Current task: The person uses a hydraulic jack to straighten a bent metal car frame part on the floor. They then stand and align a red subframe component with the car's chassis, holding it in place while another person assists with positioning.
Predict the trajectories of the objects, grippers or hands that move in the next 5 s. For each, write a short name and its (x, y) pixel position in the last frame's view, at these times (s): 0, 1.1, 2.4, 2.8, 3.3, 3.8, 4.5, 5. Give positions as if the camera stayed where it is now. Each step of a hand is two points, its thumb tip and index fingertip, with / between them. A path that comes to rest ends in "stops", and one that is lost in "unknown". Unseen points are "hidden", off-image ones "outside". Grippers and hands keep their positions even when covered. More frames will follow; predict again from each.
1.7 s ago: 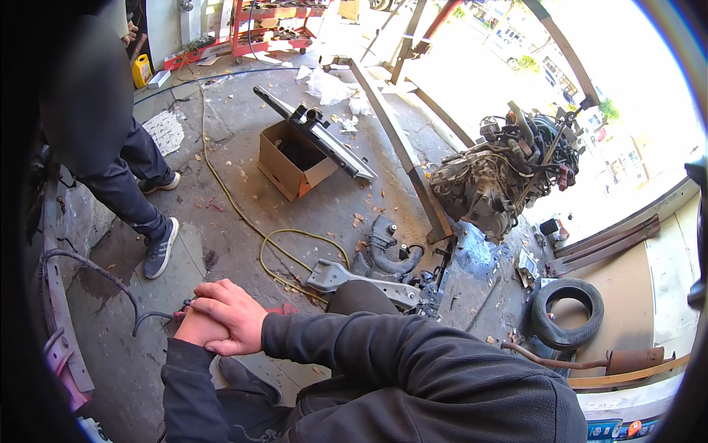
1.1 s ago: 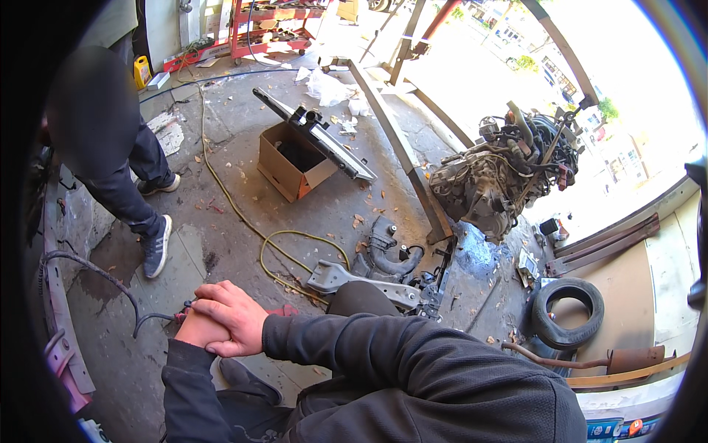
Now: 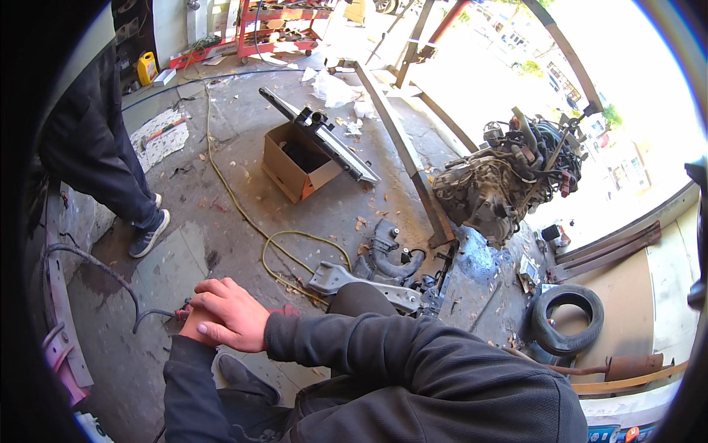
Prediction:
red hydraulic jack pump with lever: (279, 311) (179, 314) (205, 325) (202, 323) (203, 319) (195, 311) (206, 321) (234, 325)
left hand: (240, 313)/(240, 293) (225, 330)/(217, 333) (240, 356)/(230, 347) (241, 355)/(233, 345) (257, 348)/(236, 341) (276, 326)/(257, 324) (285, 325)/(269, 318) (229, 290)/(222, 290)
right hand: (207, 334)/(195, 301) (210, 296)/(217, 293) (195, 308)/(199, 308) (199, 306)/(194, 305) (204, 303)/(193, 301) (222, 297)/(223, 305) (269, 315)/(261, 313) (270, 322)/(263, 316)

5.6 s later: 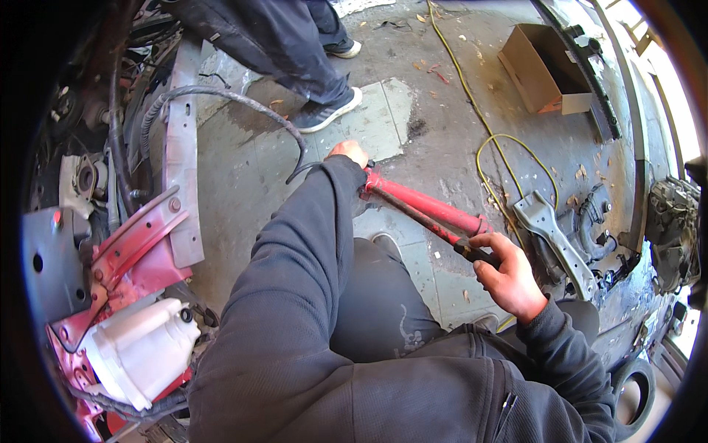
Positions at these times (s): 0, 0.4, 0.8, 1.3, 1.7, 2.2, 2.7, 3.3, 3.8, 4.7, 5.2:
left hand: (362, 157)/(356, 155) (372, 167)/(368, 165) (372, 168)/(369, 166) (370, 167)/(366, 163) (367, 169)/(367, 165) (365, 167)/(368, 166) (399, 135)/(399, 125) (503, 341)/(503, 330) (508, 304)/(504, 297) (500, 320)/(506, 301) (502, 317)/(506, 303)
right hand: (481, 267)/(475, 248) (476, 270)/(469, 247) (470, 271)/(461, 247) (477, 265)/(469, 245) (480, 266)/(473, 246) (483, 263)/(478, 241) (476, 262)/(475, 243) (486, 254)/(483, 233) (493, 247)/(496, 230) (484, 248)/(488, 236) (484, 248)/(486, 235)

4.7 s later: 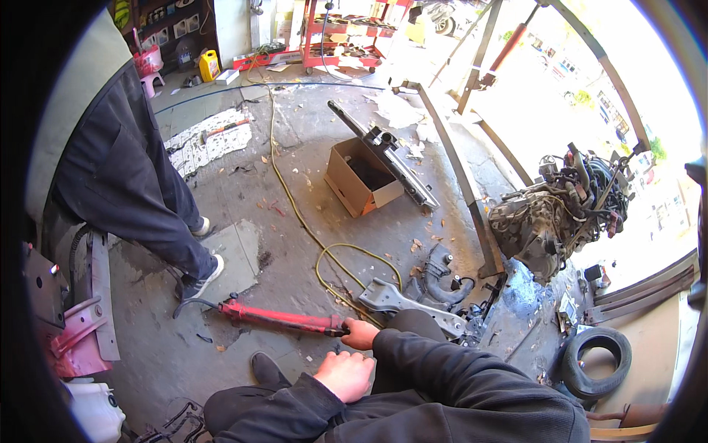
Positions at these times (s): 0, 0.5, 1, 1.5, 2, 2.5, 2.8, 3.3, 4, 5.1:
red hydraulic jack pump with lever: (283, 319) (281, 318) (281, 319) (283, 319) (283, 319) (266, 323) (271, 323) (272, 321) (268, 322) (275, 320)
left hand: (366, 380)/(365, 366) (365, 377)/(364, 366) (365, 385)/(362, 367) (366, 385)/(362, 367) (365, 385)/(363, 371) (374, 381)/(371, 377) (370, 381)/(366, 378) (366, 390)/(362, 384) (365, 393)/(361, 389) (310, 338)/(306, 321)
right hand: (342, 338)/(344, 328) (342, 338)/(343, 328) (342, 339)/(343, 328) (341, 339)/(343, 328) (341, 341)/(342, 325) (305, 331)/(313, 337) (315, 339)/(326, 340) (310, 332)/(326, 337) (299, 322)/(318, 335) (305, 334)/(310, 341)

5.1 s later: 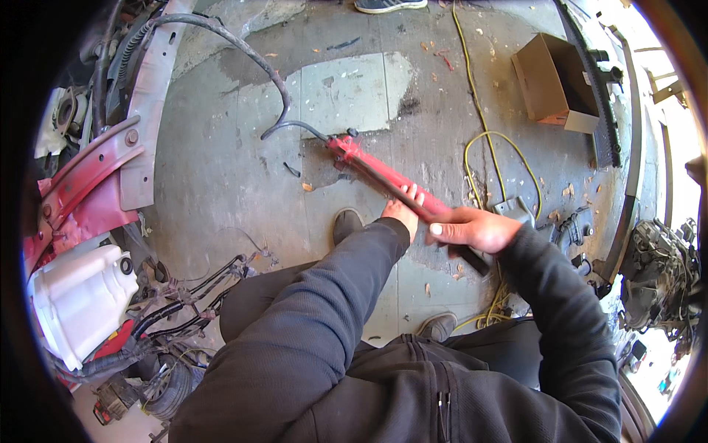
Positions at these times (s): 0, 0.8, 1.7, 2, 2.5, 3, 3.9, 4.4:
right hand: (439, 234)/(432, 239) (436, 220)/(437, 239) (435, 231)/(429, 242) (438, 230)/(442, 231) (447, 247)/(432, 235) (444, 252)/(439, 245) (456, 252)/(460, 239) (446, 265)/(448, 246)

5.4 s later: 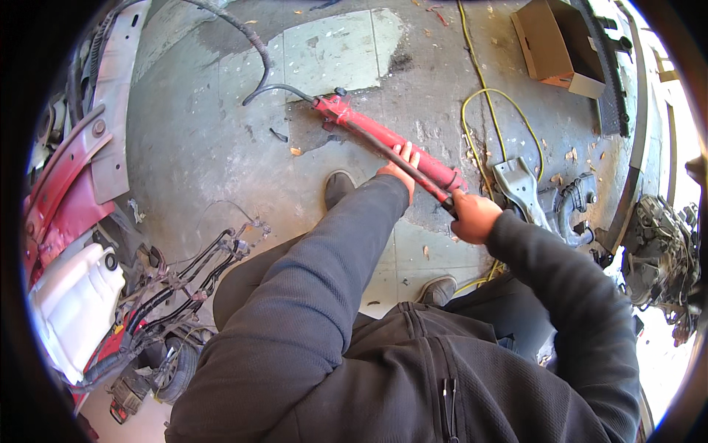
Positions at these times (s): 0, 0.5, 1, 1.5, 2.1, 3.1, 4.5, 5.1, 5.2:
right hand: (454, 221)/(456, 205) (464, 202)/(464, 192) (465, 193)/(464, 183) (465, 202)/(466, 189) (465, 200)/(463, 187) (450, 219)/(452, 204) (466, 206)/(463, 195) (464, 207)/(460, 192) (466, 200)/(464, 189)

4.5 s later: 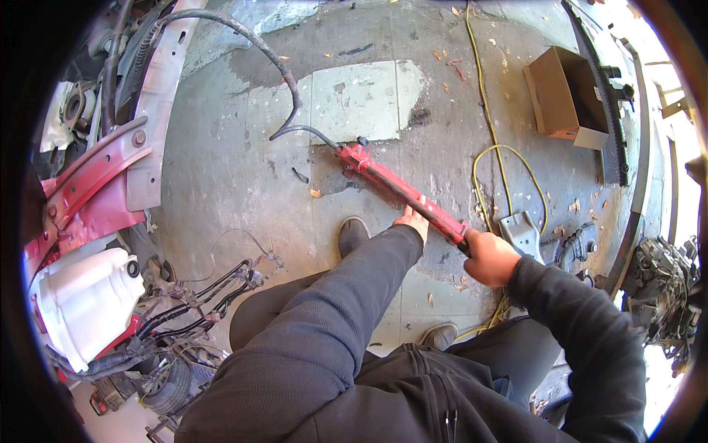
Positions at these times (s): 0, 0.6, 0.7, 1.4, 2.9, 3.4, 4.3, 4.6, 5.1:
right hand: (471, 258)/(469, 247) (469, 259)/(467, 245) (472, 252)/(471, 241) (469, 244)/(469, 235) (454, 263)/(462, 248) (463, 247)/(468, 237) (456, 275)/(460, 256) (469, 265)/(469, 250) (459, 266)/(460, 253)

